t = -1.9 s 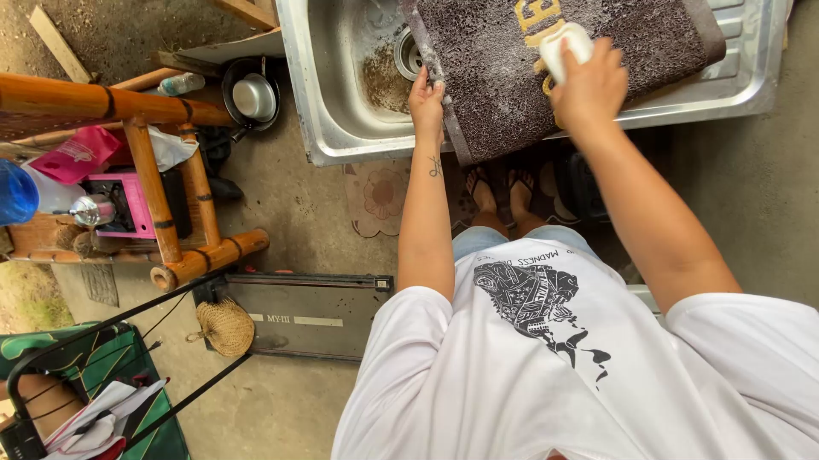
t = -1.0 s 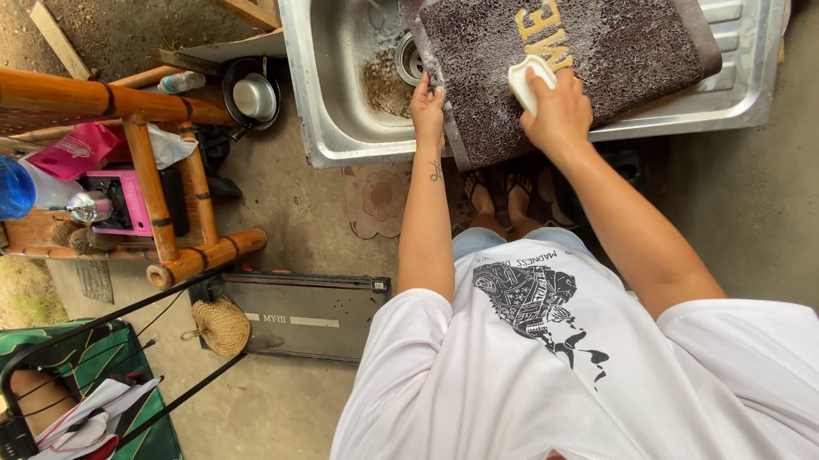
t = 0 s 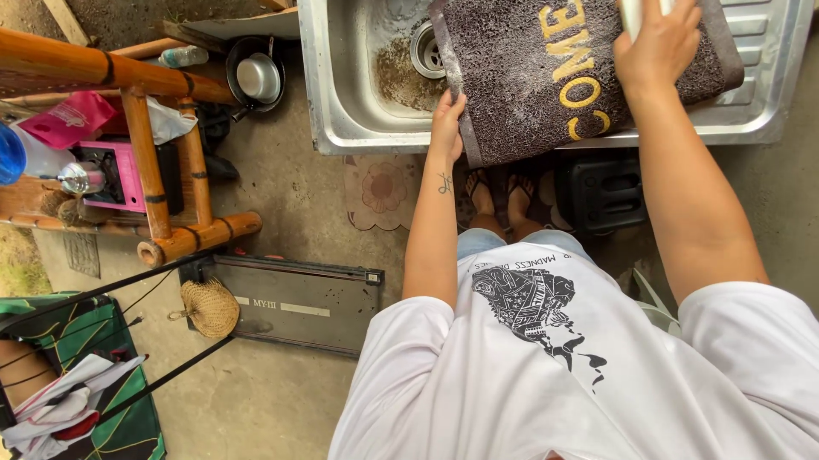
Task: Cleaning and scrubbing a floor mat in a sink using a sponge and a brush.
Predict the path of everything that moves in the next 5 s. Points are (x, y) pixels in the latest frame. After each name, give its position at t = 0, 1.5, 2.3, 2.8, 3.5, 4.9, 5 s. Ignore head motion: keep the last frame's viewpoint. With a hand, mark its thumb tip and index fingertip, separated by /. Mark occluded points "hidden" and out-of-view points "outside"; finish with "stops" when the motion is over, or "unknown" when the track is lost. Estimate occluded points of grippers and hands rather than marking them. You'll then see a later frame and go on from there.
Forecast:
brown welcome mat: (578, 61) (562, 56) (563, 54) (564, 54) (565, 56) (575, 57) (574, 55)
white scrub brush with orange bristles: (642, 18) (454, 125) (442, 87) (448, 116) (444, 73) (450, 62) (449, 50)
left hand: (463, 93)/(467, 82) (430, 101)/(450, 93) (418, 103)/(446, 87) (416, 106)/(448, 89) (419, 105)/(445, 88) (423, 108)/(452, 90) (423, 107)/(452, 89)
right hand: (634, 45)/(651, 1) (460, 154)/(439, 116) (451, 118)/(430, 82) (458, 149)/(433, 114) (452, 103)/(431, 64) (453, 87)/(440, 47) (453, 85)/(441, 45)

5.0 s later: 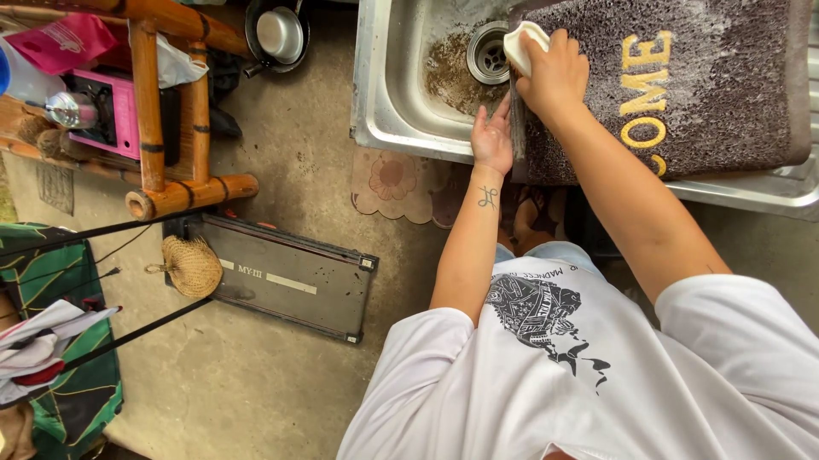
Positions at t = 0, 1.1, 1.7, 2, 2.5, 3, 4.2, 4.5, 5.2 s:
brown welcome mat: (658, 79) (661, 114) (659, 126) (658, 135) (658, 140) (652, 141) (643, 136) (634, 136) (643, 136)
white scrub brush with orange bristles: (531, 51) (481, 32) (552, 59) (651, 56) (590, 50) (721, 56) (519, 59) (484, 53) (545, 26)
left hand: (481, 105)/(515, 90) (507, 82)/(524, 79) (521, 79)/(528, 63) (529, 73)/(533, 56) (532, 84)/(545, 60) (530, 74)/(541, 74) (495, 79)/(510, 70) (475, 85)/(478, 79) (519, 77)/(519, 70)
right hand: (526, 89)/(524, 44) (468, 16)/outside (539, 80)/(531, 36) (632, 76)/(629, 36) (591, 71)/(597, 29) (692, 65)/(718, 19) (512, 69)/(511, 27) (487, 47)/(476, 28) (543, 43)/outside

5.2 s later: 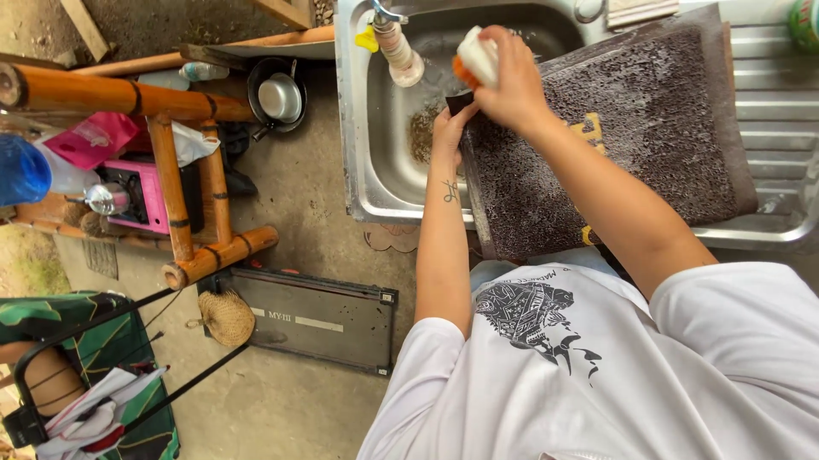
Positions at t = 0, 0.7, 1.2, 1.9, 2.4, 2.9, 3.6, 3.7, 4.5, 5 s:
brown welcome mat: (607, 141) (598, 146) (587, 151) (585, 149) (587, 150) (582, 150) (584, 147) (585, 150) (582, 146) (580, 145)
white scrub brush with orange bristles: (479, 61) (626, 62) (569, 76) (578, 69) (575, 71) (675, 40) (630, 59) (578, 76) (580, 71) (575, 78)
left hand: (475, 104)/(476, 97) (470, 101)/(472, 94) (459, 83)/(464, 111) stops
right hand: (480, 76)/(491, 31) (594, 74)/(627, 13) (554, 90)/(563, 32) (563, 91)/(573, 22) (562, 90)/(558, 38) (647, 51)/outside (613, 70)/(629, 12) (564, 88)/(566, 37) (568, 87)/(561, 37) (565, 96)/(558, 45)

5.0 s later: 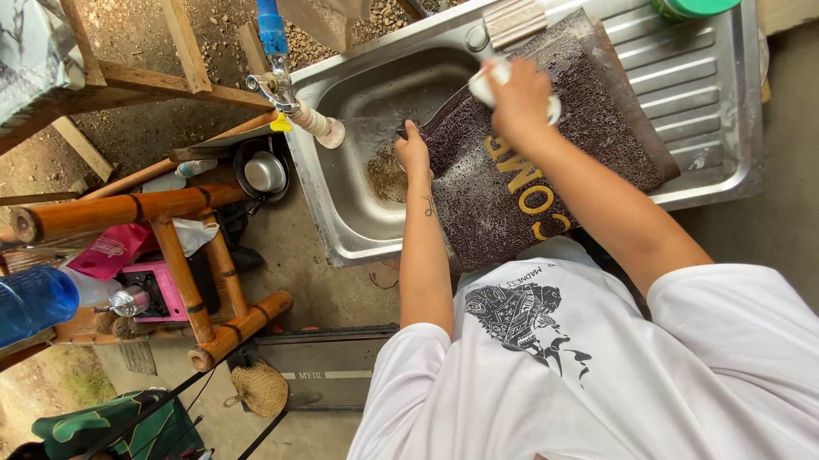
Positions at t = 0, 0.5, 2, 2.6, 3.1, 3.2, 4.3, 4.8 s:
brown welcome mat: (540, 148) (534, 149) (532, 165) (525, 156) (514, 156) (513, 158) (506, 170) (503, 170)
white scrub brush with orange bristles: (511, 92) (601, 42) (559, 97) (569, 93) (601, 126) (602, 129) (532, 51) (535, 36)
left hand: (408, 121)/(422, 139) (396, 129)/(408, 138) (488, 66)/(488, 52) (501, 88)/(473, 73) (489, 99)/(473, 82) (491, 98)/(475, 82) (437, 151)/(415, 146) (426, 159)/(418, 157)
right hand: (507, 111)/(486, 68) (584, 49)/(586, 4) (552, 98)/(551, 73) (562, 114)/(591, 67) (586, 131)/(614, 104) (589, 133)/(615, 104) (544, 47)/(557, 52) unknown

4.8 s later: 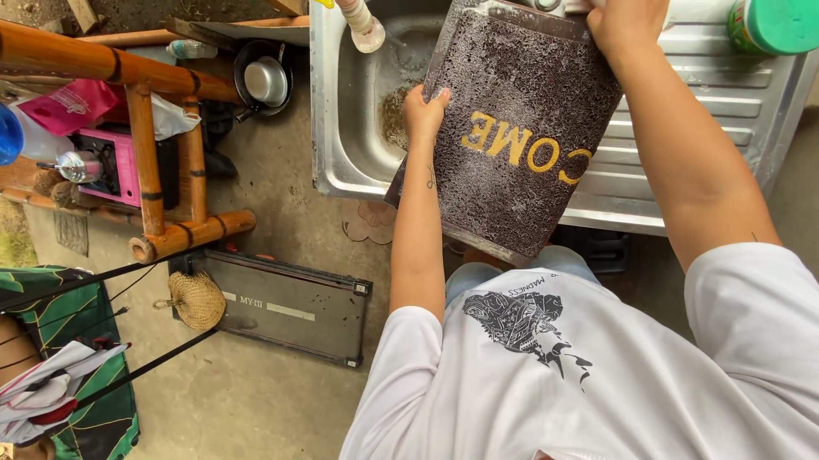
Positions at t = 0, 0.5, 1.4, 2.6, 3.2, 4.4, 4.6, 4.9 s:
white scrub brush with orange bristles: outside outside (461, 28) (458, 15) (466, 10) (445, 54) outside (438, 60)
left hand: (447, 90)/(439, 87) (440, 93)/(418, 85) (442, 95)/(445, 56) (435, 99)/(434, 51) (429, 88)/(434, 40) (432, 88)/(439, 46) (429, 89)/(435, 36) (434, 91)/(439, 56)

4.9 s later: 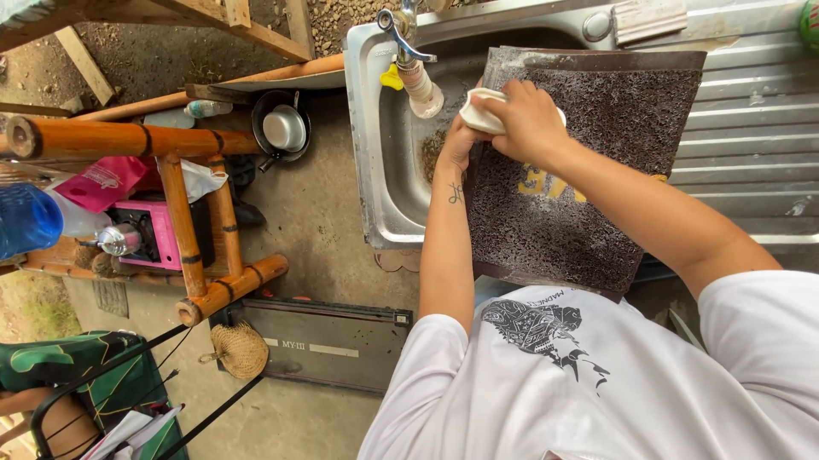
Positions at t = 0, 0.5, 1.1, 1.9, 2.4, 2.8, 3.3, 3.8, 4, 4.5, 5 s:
brown welcome mat: (576, 169) (579, 173) (574, 175) (573, 178) (573, 177) (573, 178) (569, 183) (561, 176) stops
white scrub brush with orange bristles: (507, 114) (518, 79) (517, 77) (546, 68) (581, 63) (528, 73) (549, 79) (581, 75) (508, 81) (592, 82) (589, 89)
left hand: (491, 134)/(490, 98) (491, 140)/(490, 90) (486, 123)/(486, 81) (489, 122)/(492, 78) (490, 118)/(494, 73) (499, 110)/(505, 91) (503, 113)/(509, 93) (493, 106)/(498, 84) (498, 101)/(501, 86) (501, 106)/(507, 91) (495, 107)/(497, 96)
right hand: (499, 133)/(479, 101) (509, 105)/(495, 62) (507, 99)/(495, 57) (530, 88)/(529, 48) (560, 83)/(561, 39) (509, 100)/(505, 54) (533, 103)/(532, 58) (565, 97)/(570, 50) (493, 103)/(491, 55) (572, 105)/(577, 55) (570, 112)/(569, 62)

